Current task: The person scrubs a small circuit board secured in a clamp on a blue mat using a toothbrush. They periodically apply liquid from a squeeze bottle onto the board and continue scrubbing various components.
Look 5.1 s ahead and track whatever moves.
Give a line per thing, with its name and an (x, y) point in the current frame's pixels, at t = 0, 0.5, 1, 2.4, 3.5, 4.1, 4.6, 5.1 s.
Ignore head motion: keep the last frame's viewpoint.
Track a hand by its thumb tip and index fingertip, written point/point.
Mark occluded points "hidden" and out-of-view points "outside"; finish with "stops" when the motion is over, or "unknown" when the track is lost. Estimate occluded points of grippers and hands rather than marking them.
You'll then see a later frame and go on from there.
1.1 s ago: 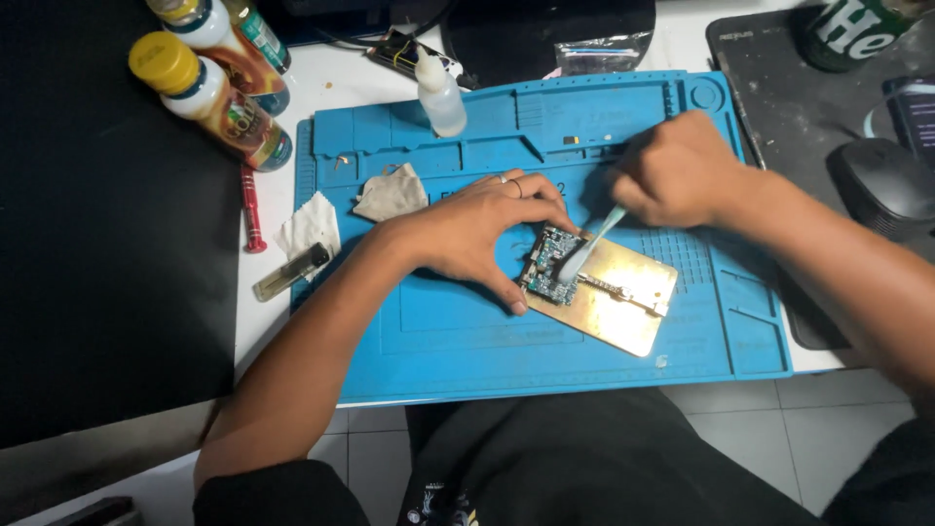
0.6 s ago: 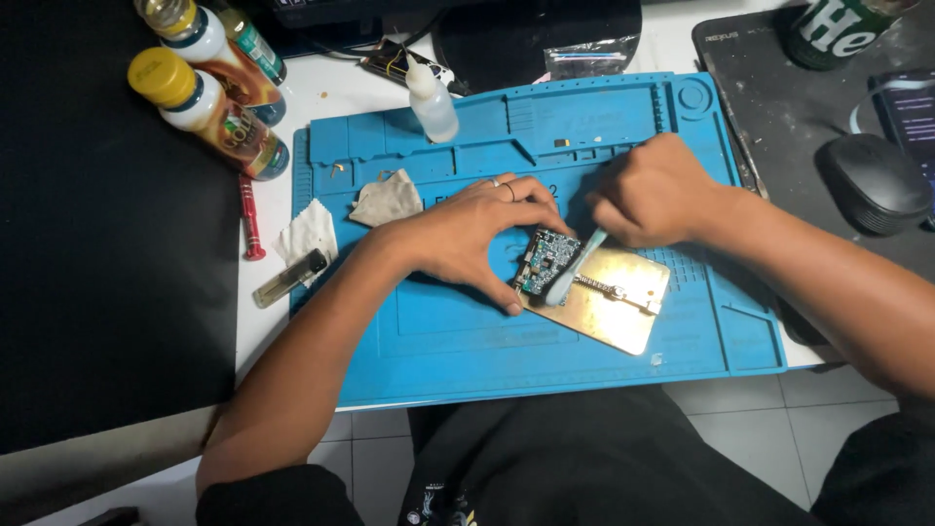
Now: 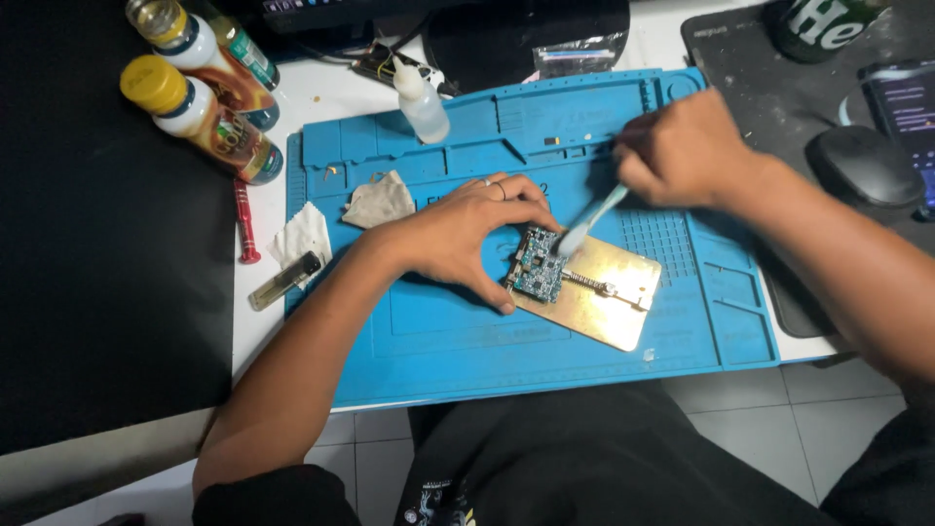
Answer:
green and white toothbrush: (603, 206) (593, 228) (582, 248) (597, 208) (619, 149) (613, 154) stops
translucent plastic squeeze bottle: (421, 105) (421, 105) (421, 105) (421, 105) (496, 169) (525, 192) (504, 171) (494, 166)
left hand: (511, 316)/(558, 238) (512, 314)/(559, 236) (512, 316)/(561, 242) (431, 103)/(366, 58) (499, 126)/(517, 134) (541, 159)/(553, 161) (517, 137)/(530, 141) (503, 134)/(524, 134)
right hand: (620, 152)/(659, 164) (611, 180)/(624, 174) (597, 201)/(613, 198) (616, 160)/(623, 155) (670, 109)/(691, 121) (667, 113)/(691, 127) stops

